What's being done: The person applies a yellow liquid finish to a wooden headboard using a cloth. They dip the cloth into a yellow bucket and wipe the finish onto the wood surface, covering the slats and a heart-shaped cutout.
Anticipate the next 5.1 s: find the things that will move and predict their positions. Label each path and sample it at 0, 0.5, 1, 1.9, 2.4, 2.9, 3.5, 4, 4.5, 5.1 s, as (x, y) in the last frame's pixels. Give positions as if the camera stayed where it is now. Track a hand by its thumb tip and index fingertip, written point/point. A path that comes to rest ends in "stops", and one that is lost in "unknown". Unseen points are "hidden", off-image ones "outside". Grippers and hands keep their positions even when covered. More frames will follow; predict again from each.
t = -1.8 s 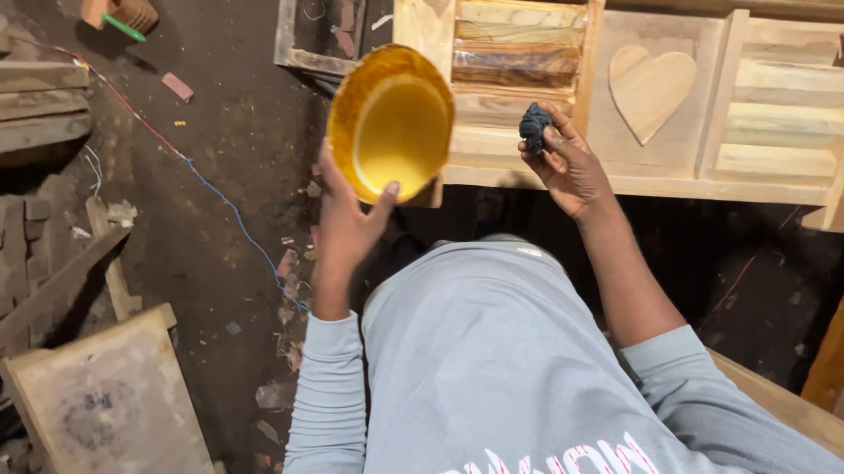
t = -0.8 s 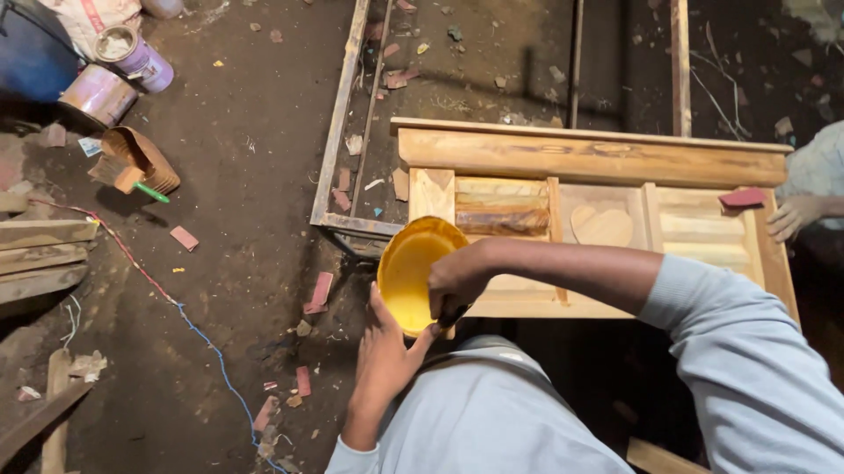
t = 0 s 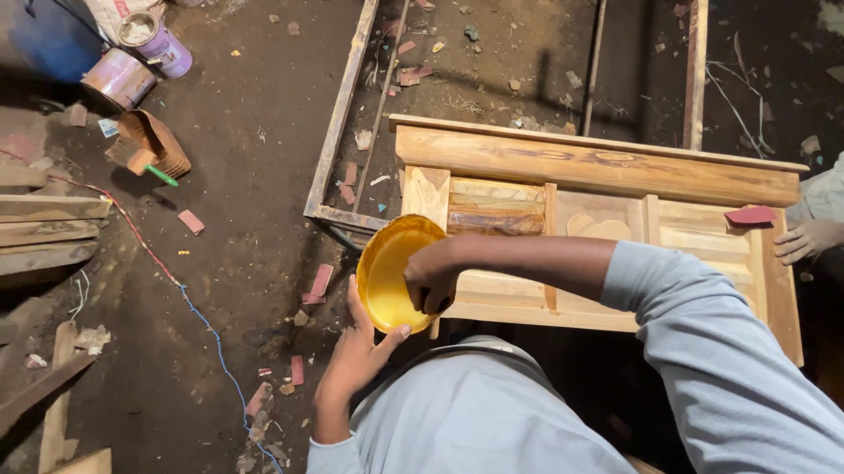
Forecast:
yellow plastic bucket: (401, 274) (411, 262) (415, 263) (413, 262) (413, 265) (417, 265) (352, 309) (326, 331) (348, 299) (330, 305)
dark blue crumpled cloth: (427, 300) (439, 289) (426, 263) (419, 255) (410, 252) (505, 223) (476, 253) (460, 258) (456, 261) (459, 254)
left hand: (406, 327)/(347, 276) (414, 319)/(356, 266) (420, 316)/(358, 261) (422, 312)/(359, 257) (392, 287)/(364, 253) (373, 294)/(366, 264) (322, 369)/(308, 336) (306, 379)/(284, 353) (320, 341)/(307, 318) (299, 366)/(289, 335)
right hand: (435, 311)/(441, 307) (453, 300)/(429, 311) (431, 272)/(412, 259) (423, 270)/(427, 255) (417, 266)/(396, 251) (513, 235)/(512, 208) (495, 274)/(468, 268) (460, 262)/(458, 244) (469, 283)/(451, 265) (459, 260)/(457, 246)

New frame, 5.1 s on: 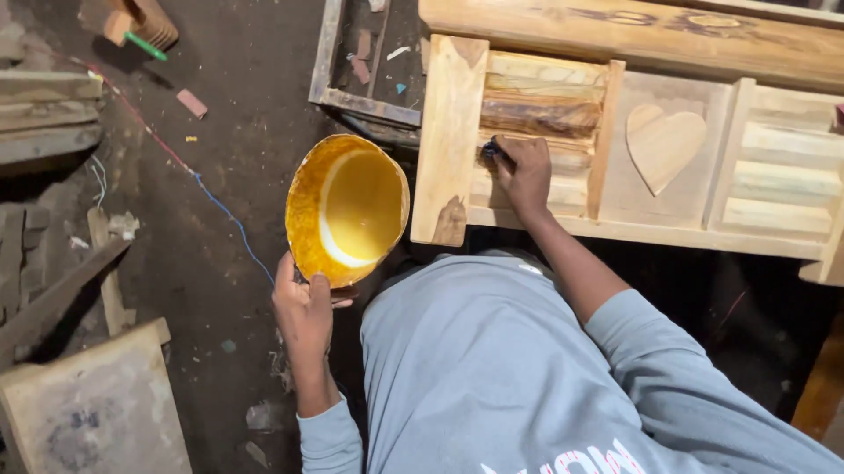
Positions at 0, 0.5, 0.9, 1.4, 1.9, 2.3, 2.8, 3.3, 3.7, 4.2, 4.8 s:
yellow plastic bucket: (348, 211) (344, 223) (350, 220) (347, 215) (348, 217) (350, 215) (348, 216) (367, 216) (377, 210) (402, 199) (418, 205)
dark blue crumpled cloth: (494, 151) (485, 170) (545, 166) (542, 155) (481, 141) (479, 171) (521, 175) (567, 180) (577, 148) (567, 177) (583, 170)
left hand: (319, 275)/(306, 242) (319, 285)/(303, 255) (323, 285)/(308, 251) (317, 278)/(303, 243) (319, 279)/(304, 247) (323, 283)/(308, 252) (324, 286)/(308, 255) (340, 281)/(325, 251) (339, 271)/(329, 241) (368, 261)/(355, 227) (379, 260)/(366, 225)
right hand: (493, 159)/(492, 142) (503, 180)/(484, 170) (545, 183)/(536, 168) (541, 163)/(535, 145) (482, 144)/(482, 134) (495, 186)/(480, 175) (496, 188)/(483, 176) (577, 189)/(572, 176) (587, 149)/(580, 137) (567, 185)/(568, 169) (572, 189)/(569, 172)

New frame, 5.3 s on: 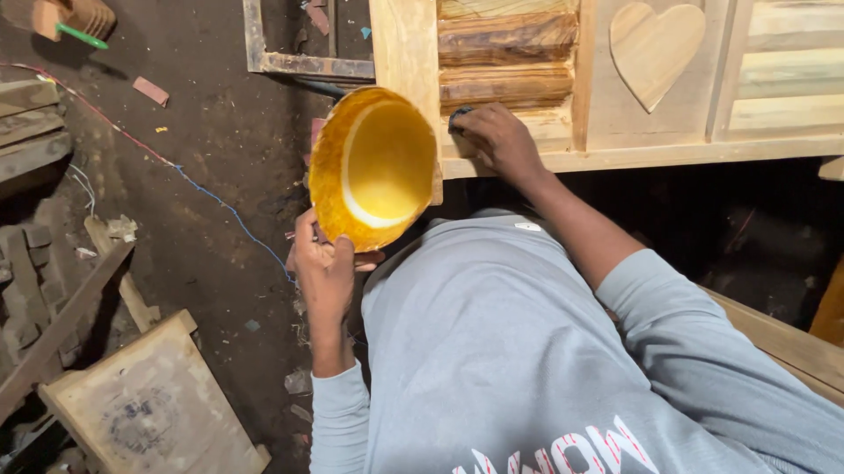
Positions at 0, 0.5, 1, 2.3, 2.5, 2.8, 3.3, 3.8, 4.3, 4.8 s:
yellow plastic bucket: (373, 169) (314, 197) (302, 211) (302, 213) (298, 209) (296, 207) (297, 194) (305, 193) (319, 187) (350, 169)
dark blue crumpled cloth: (460, 120) (474, 129) (468, 125) (447, 158) (475, 149) (454, 154) (459, 124) (465, 147) (471, 127) (457, 163)
left hand: (343, 238)/(326, 205) (303, 270)/(282, 241) (294, 283)/(274, 257) (294, 287)/(277, 264) (290, 287)/(274, 263) (290, 286)/(273, 263) (292, 275)/(275, 253) (293, 270)/(273, 246) (300, 268)/(282, 240) (319, 248)/(299, 214)
right hand: (470, 144)/(457, 117) (486, 139)/(478, 123) (493, 147)/(469, 117) (466, 160)/(446, 149) (482, 162)/(465, 151) (467, 165)/(451, 148) (473, 131)/(458, 113) (486, 149)/(465, 134) (490, 131)/(482, 112) (477, 164)/(466, 145)

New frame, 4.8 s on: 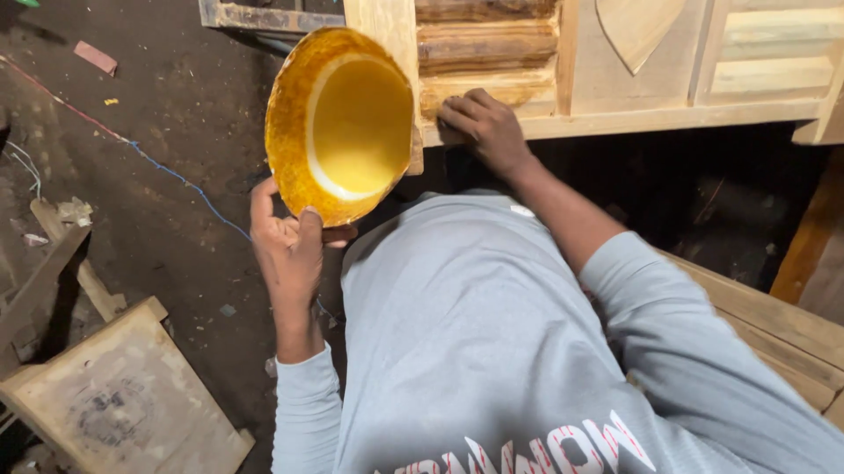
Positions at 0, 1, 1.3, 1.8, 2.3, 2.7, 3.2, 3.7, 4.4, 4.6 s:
yellow plastic bucket: (340, 126) (348, 134) (340, 138) (352, 136) (362, 136) (361, 134) (359, 137) (363, 136) (372, 130) (372, 130)
dark blue crumpled cloth: (446, 125) (527, 95) (492, 94) (540, 69) (546, 70) (551, 89) (541, 109) (546, 76) (551, 61) (580, 24)
left hand: (311, 209)/(289, 175) (321, 214)/(293, 177) (317, 219)/(290, 181) (328, 215)/(302, 182) (335, 213)/(310, 180) (331, 210)/(306, 177) (329, 210)/(305, 176) (333, 206)/(307, 171) (340, 199)/(317, 168) (340, 198)/(318, 166)
right hand: (466, 125)/(455, 105) (540, 102)/(528, 79) (513, 98)/(497, 81) (551, 73)/(542, 57) (558, 78)/(545, 58) (555, 97)/(543, 83) (558, 112)/(543, 99) (552, 78)/(542, 63) (553, 78)/(547, 58) (569, 38)/(568, 16)

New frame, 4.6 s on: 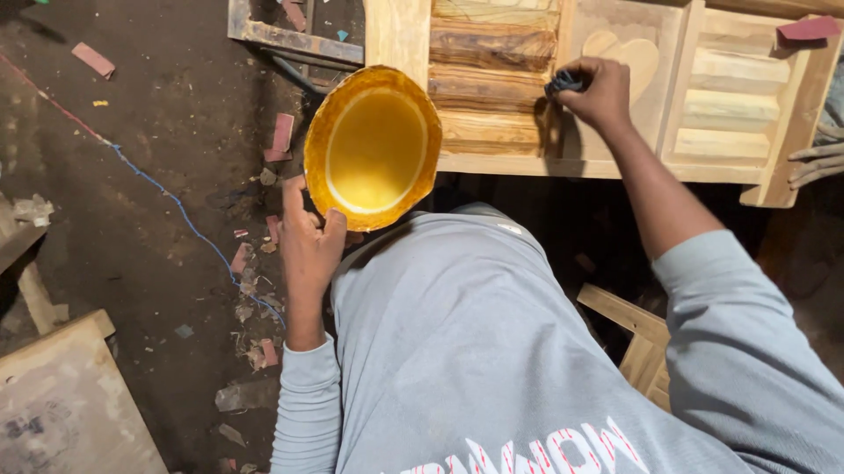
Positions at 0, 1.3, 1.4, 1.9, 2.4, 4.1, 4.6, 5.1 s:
yellow plastic bucket: (373, 147) (229, 216) (239, 212) (335, 150) (392, 134) (363, 157) (367, 153) (366, 151)
dark blue crumpled cloth: (566, 83) (444, 104) (447, 104) (446, 99) (495, 71) hidden hidden hidden
left hand: (333, 209)/(315, 176) (228, 293)/(200, 269) (239, 289)/(210, 264) (303, 227)/(284, 196) (345, 199)/(327, 161) (326, 84)/(305, 60) (329, 88)/(310, 59) (337, 86)/(308, 54)
right hand: (556, 94)/(555, 75) (467, 96)/(445, 88) (469, 99)/(450, 88) (463, 101)/(455, 71) (515, 75)/(507, 52) unknown

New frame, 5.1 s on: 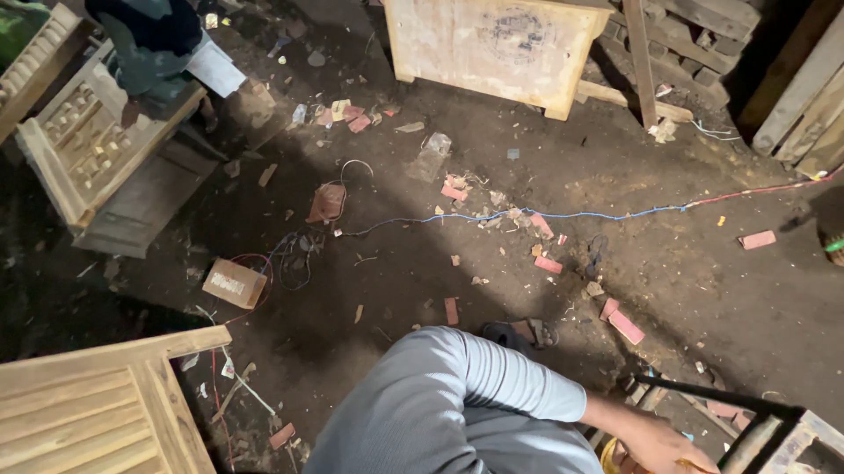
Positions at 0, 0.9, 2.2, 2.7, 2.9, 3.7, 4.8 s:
yellow plastic bucket: (617, 458) outside outside outside (684, 441) (562, 268) hidden
left hand: outside outside/(699, 473) outside/(698, 469) (650, 424)/(679, 431) (641, 385)/(667, 384) (520, 277)/(520, 256) unknown
right hand: (637, 450)/(643, 441) outside outside outside outside outside outside

